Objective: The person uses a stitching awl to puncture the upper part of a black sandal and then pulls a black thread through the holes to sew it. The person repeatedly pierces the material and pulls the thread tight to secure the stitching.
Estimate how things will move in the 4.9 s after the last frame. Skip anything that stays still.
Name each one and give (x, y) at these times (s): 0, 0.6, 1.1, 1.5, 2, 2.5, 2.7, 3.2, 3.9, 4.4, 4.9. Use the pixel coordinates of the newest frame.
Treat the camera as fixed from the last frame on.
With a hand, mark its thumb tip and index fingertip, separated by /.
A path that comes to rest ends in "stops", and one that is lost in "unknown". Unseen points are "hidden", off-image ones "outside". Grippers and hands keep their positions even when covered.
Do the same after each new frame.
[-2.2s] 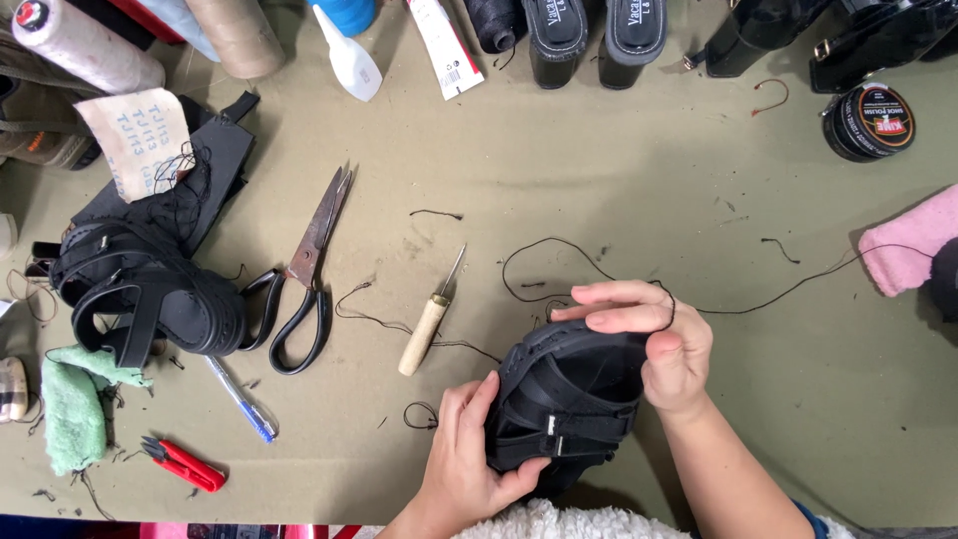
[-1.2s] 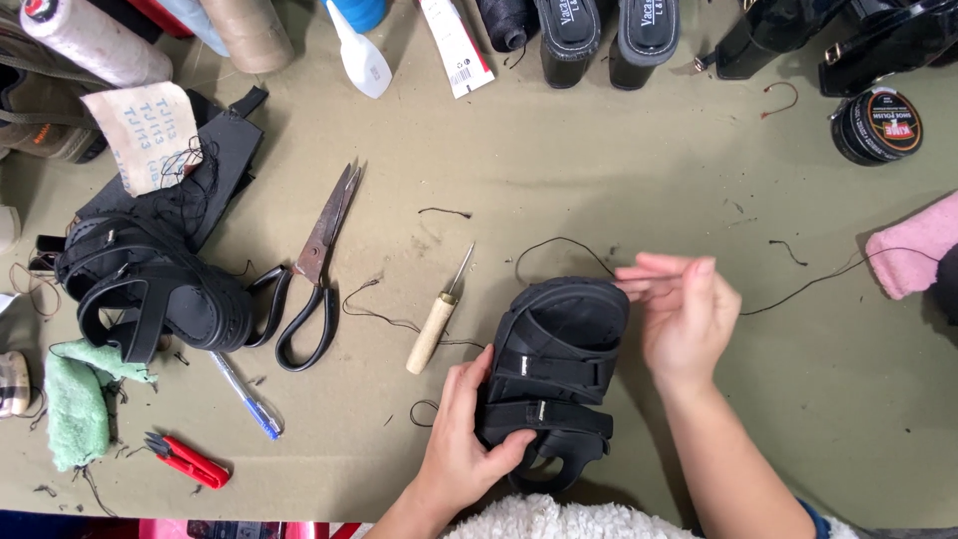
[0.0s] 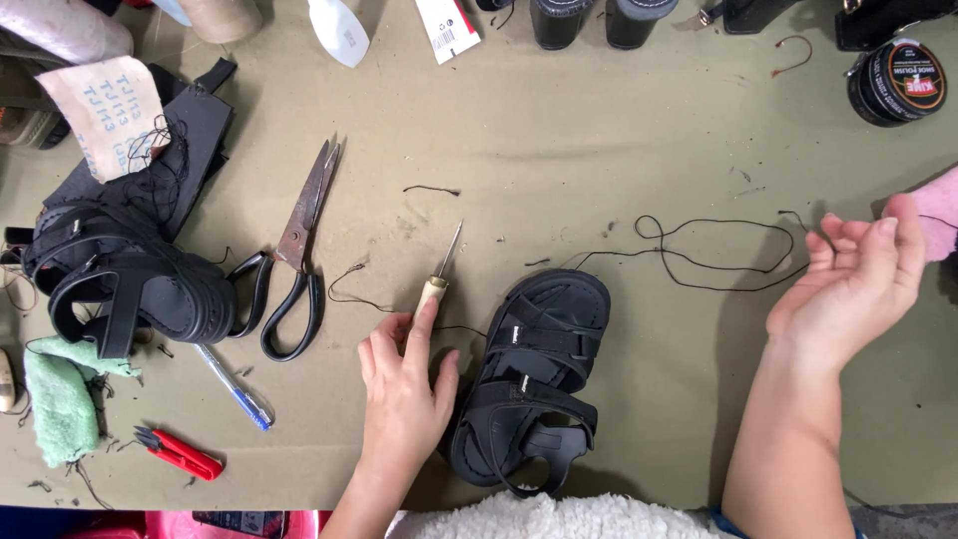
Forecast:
black strapped sandal: (531, 380) (531, 380) (541, 373) (543, 372) (538, 372) (536, 377) (537, 376) (537, 375) (534, 368) (529, 357) (531, 341)
wooden-handled stitching awl: (431, 295) (430, 306) (511, 334) (527, 322) (530, 310) (526, 318) (528, 316) (530, 311) (533, 312) (541, 302) (553, 283)
left hand: (452, 354)/(429, 301) (432, 350)/(420, 297) (492, 373)/(507, 310) (511, 360)/(531, 309) (511, 358)/(529, 310) (502, 361)/(522, 316) (508, 359)/(520, 315) (515, 355)/(526, 310) (513, 365)/(541, 308) (525, 357)/(546, 301) (537, 325)/(554, 284)
right hand: (882, 223)/(889, 205) (666, 329)/(677, 299) (543, 385)/(579, 319) (540, 389)/(578, 324) (537, 394)/(575, 329) (534, 392)/(573, 331) (534, 391)/(574, 329) (537, 392)/(574, 325) (536, 381)/(569, 319) (540, 363)/(568, 314) (552, 332)/(573, 310)

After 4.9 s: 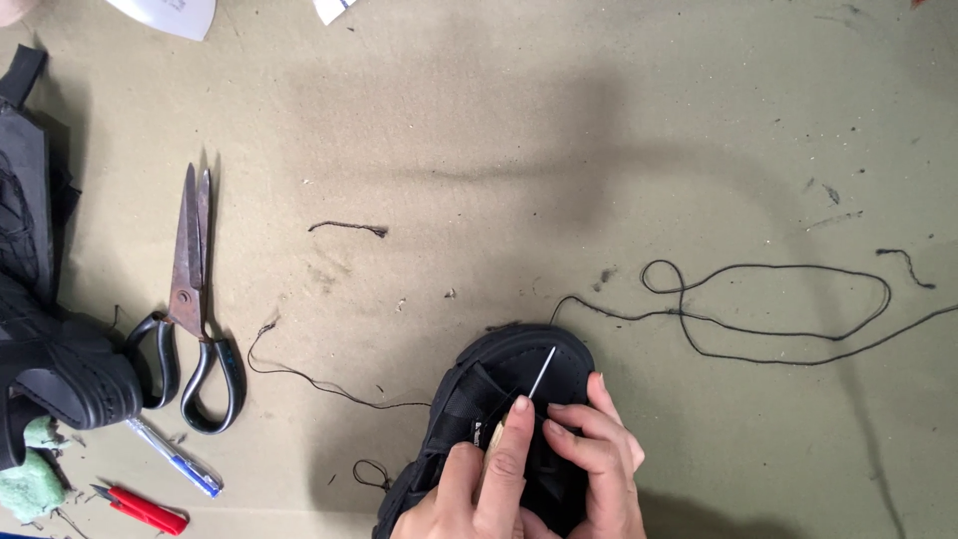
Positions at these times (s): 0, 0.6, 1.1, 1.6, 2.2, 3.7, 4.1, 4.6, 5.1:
black strapped sandal: (497, 437) (500, 434) (502, 423) (521, 482) outside outside outside outside outside
wooden-handled stitching awl: (506, 428) (511, 425) (521, 411) (509, 490) outside outside outside outside outside
left hand: (493, 456)/(517, 396) (508, 450)/(524, 392) (527, 439)/(530, 382) (515, 525)/(509, 463) outside outside outside outside outside
right hand: (507, 489)/(544, 435) (509, 469)/(545, 432) (530, 458)/(555, 426) (618, 535)/(654, 408) outside outside outside outside outside

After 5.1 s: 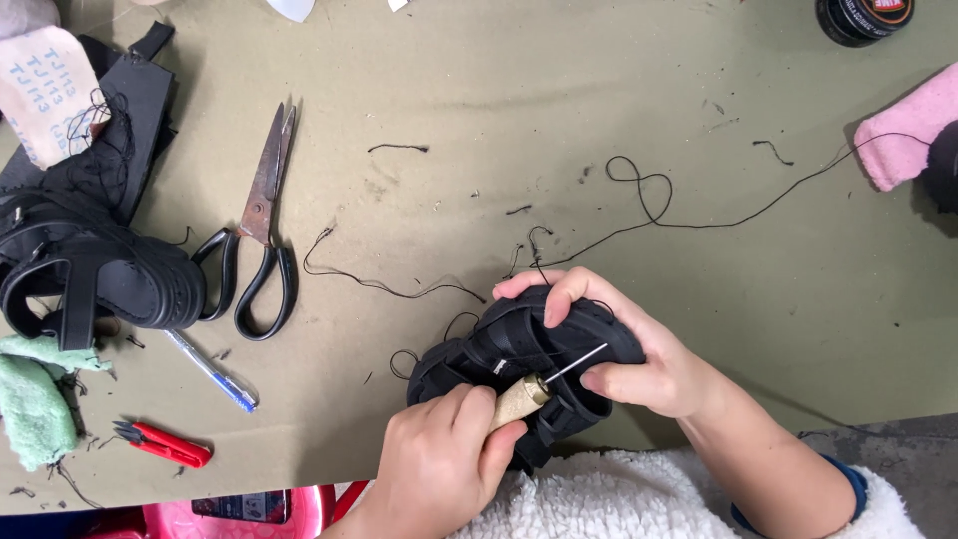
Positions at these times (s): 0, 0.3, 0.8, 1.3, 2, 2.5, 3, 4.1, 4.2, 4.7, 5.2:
black strapped sandal: (521, 371) (518, 375) (515, 381) (531, 354) (558, 328) (563, 347) (566, 339) (554, 324) (548, 319) (553, 312) (434, 296)
wooden-handled stitching awl: (518, 400) (518, 401) (521, 399) (527, 367) (524, 360) (546, 377) (539, 346) (543, 322) (550, 313) (557, 299) (407, 279)
left hand: (513, 422)/(481, 424) (511, 424)/(483, 425) (514, 424)/(493, 413) (523, 388)/(495, 398) (501, 397)/(470, 368) (516, 387)/(520, 421) (512, 358)/(490, 374) (525, 350)/(514, 346) (526, 349)/(522, 337) (540, 331)/(519, 335) (391, 329)/(381, 310)
right hand: (585, 375)/(556, 328) (580, 380)/(548, 332) (577, 387)/(542, 335) (601, 346)/(558, 293) (619, 318)/(573, 276) (623, 329)/(573, 285) (623, 317)/(576, 268) (605, 296)/(565, 255) (605, 290)/(566, 248) (613, 286)/(575, 239) (640, 220)/(635, 211)

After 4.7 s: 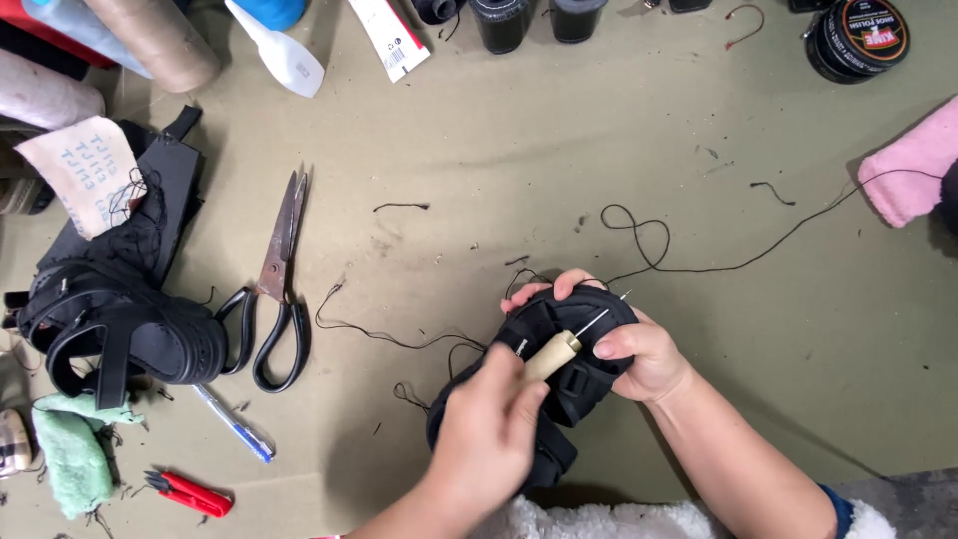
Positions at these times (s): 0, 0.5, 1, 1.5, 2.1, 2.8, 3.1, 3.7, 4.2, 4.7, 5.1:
black strapped sandal: (539, 377) (428, 358) (434, 387) (438, 378) (452, 370) (462, 374) (462, 375) (461, 378) (452, 378) stops
wooden-handled stitching awl: (551, 356) (402, 342) (420, 380) (420, 369) (448, 355) (478, 350) stops
long black thread: (653, 266) (653, 266) (653, 266) (625, 250) (596, 252) (621, 207) (649, 201) (654, 193) (655, 200) (653, 198) (643, 172)
left hand: (534, 389)/(514, 393) (385, 393)/(378, 373) (392, 427)/(391, 407) (389, 417)/(392, 391) (419, 399)/(418, 378) (447, 379)/(447, 371) (449, 380)/(444, 381) (453, 382)/(449, 372) (450, 384)/(447, 367) stops
right hand: (596, 350)/(559, 302) (626, 278)/(622, 269) (513, 236)/(465, 248) (599, 238)/(580, 225) (576, 242)/(583, 265) (639, 182)/(628, 197) (685, 154)/(684, 182) (692, 137)/(687, 165) (705, 131)/(691, 156) (702, 130)/(694, 152) (670, 154)/(672, 179)

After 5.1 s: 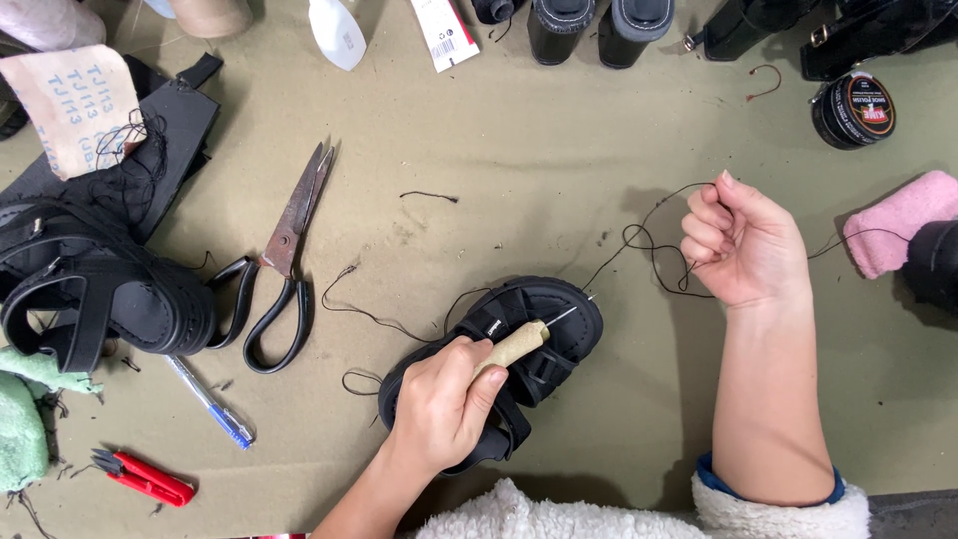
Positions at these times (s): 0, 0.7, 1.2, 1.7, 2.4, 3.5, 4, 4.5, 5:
black strapped sandal: (494, 367) (495, 362) (493, 359) (493, 361) (494, 361) (496, 361) (496, 357) (493, 350) (490, 300)
wooden-handled stitching awl: (521, 343) (511, 330) (508, 328) (509, 327) (508, 327) (509, 328) (509, 326) (494, 319) (446, 308)
long black thread: (677, 192) (677, 181) (665, 189) (666, 192) (661, 215) (587, 269) (586, 272) (579, 264) (538, 192)
left hand: (492, 371)/(486, 353) (485, 360)/(477, 350) (481, 358)/(474, 344) (483, 356)/(475, 344) (483, 358)/(476, 342) (481, 357)/(476, 342) (483, 356)/(476, 340) (465, 352)/(459, 335) (420, 359)/(416, 337)
right hand: (721, 177)/(720, 200) (709, 184)/(701, 198) (688, 199)/(680, 203) (682, 198)/(674, 208) (680, 215)/(684, 223) (588, 273)/(580, 271) (595, 282)/(580, 277) (590, 271)/(574, 244) (579, 209)/(543, 209)

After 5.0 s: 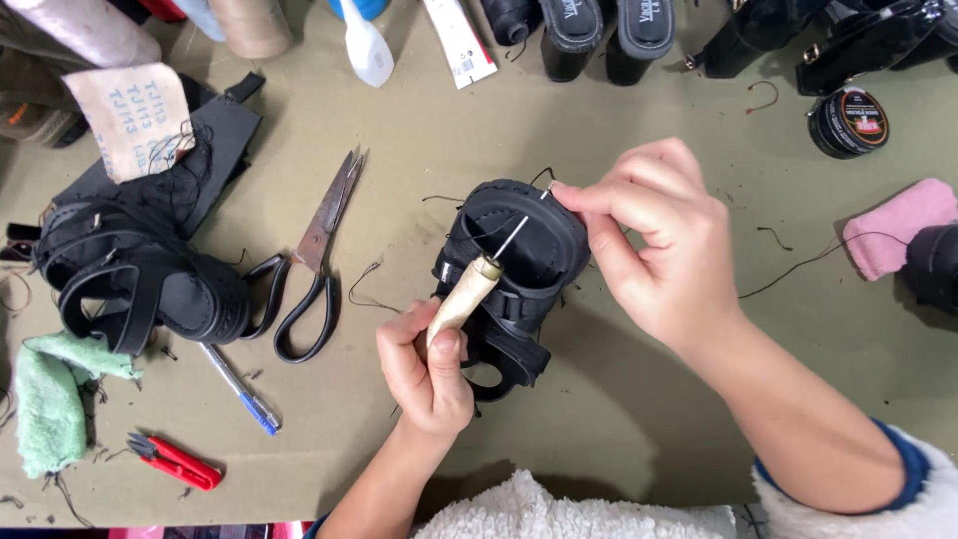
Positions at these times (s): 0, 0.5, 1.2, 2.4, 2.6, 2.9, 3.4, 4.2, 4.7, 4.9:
black strapped sandal: (509, 284) (498, 284) (492, 289) (485, 283) stops
wooden-handled stitching awl: (469, 292) (469, 295) (469, 301) (475, 297) (474, 300) (476, 297) (470, 306) (484, 313) stops
long black thread: (554, 183) (537, 189) (646, 300) (645, 288) stops
left hand: (445, 336)/(441, 319) (453, 341)/(444, 318) (461, 323)/(450, 346) (467, 326)/(463, 352) (455, 320)/(480, 345) (487, 329)/(453, 322) (444, 317)/(474, 357) (468, 333)/(477, 358) (443, 321)/(475, 370) (489, 342)/(459, 346)
right hand: (590, 197)/(558, 198) (539, 249)/(553, 211) (531, 224)/(546, 222) (525, 218)/(544, 217) (522, 217)/(535, 210) (526, 219)/(538, 219) (529, 221)/(543, 221) (534, 220)/(549, 223) stops

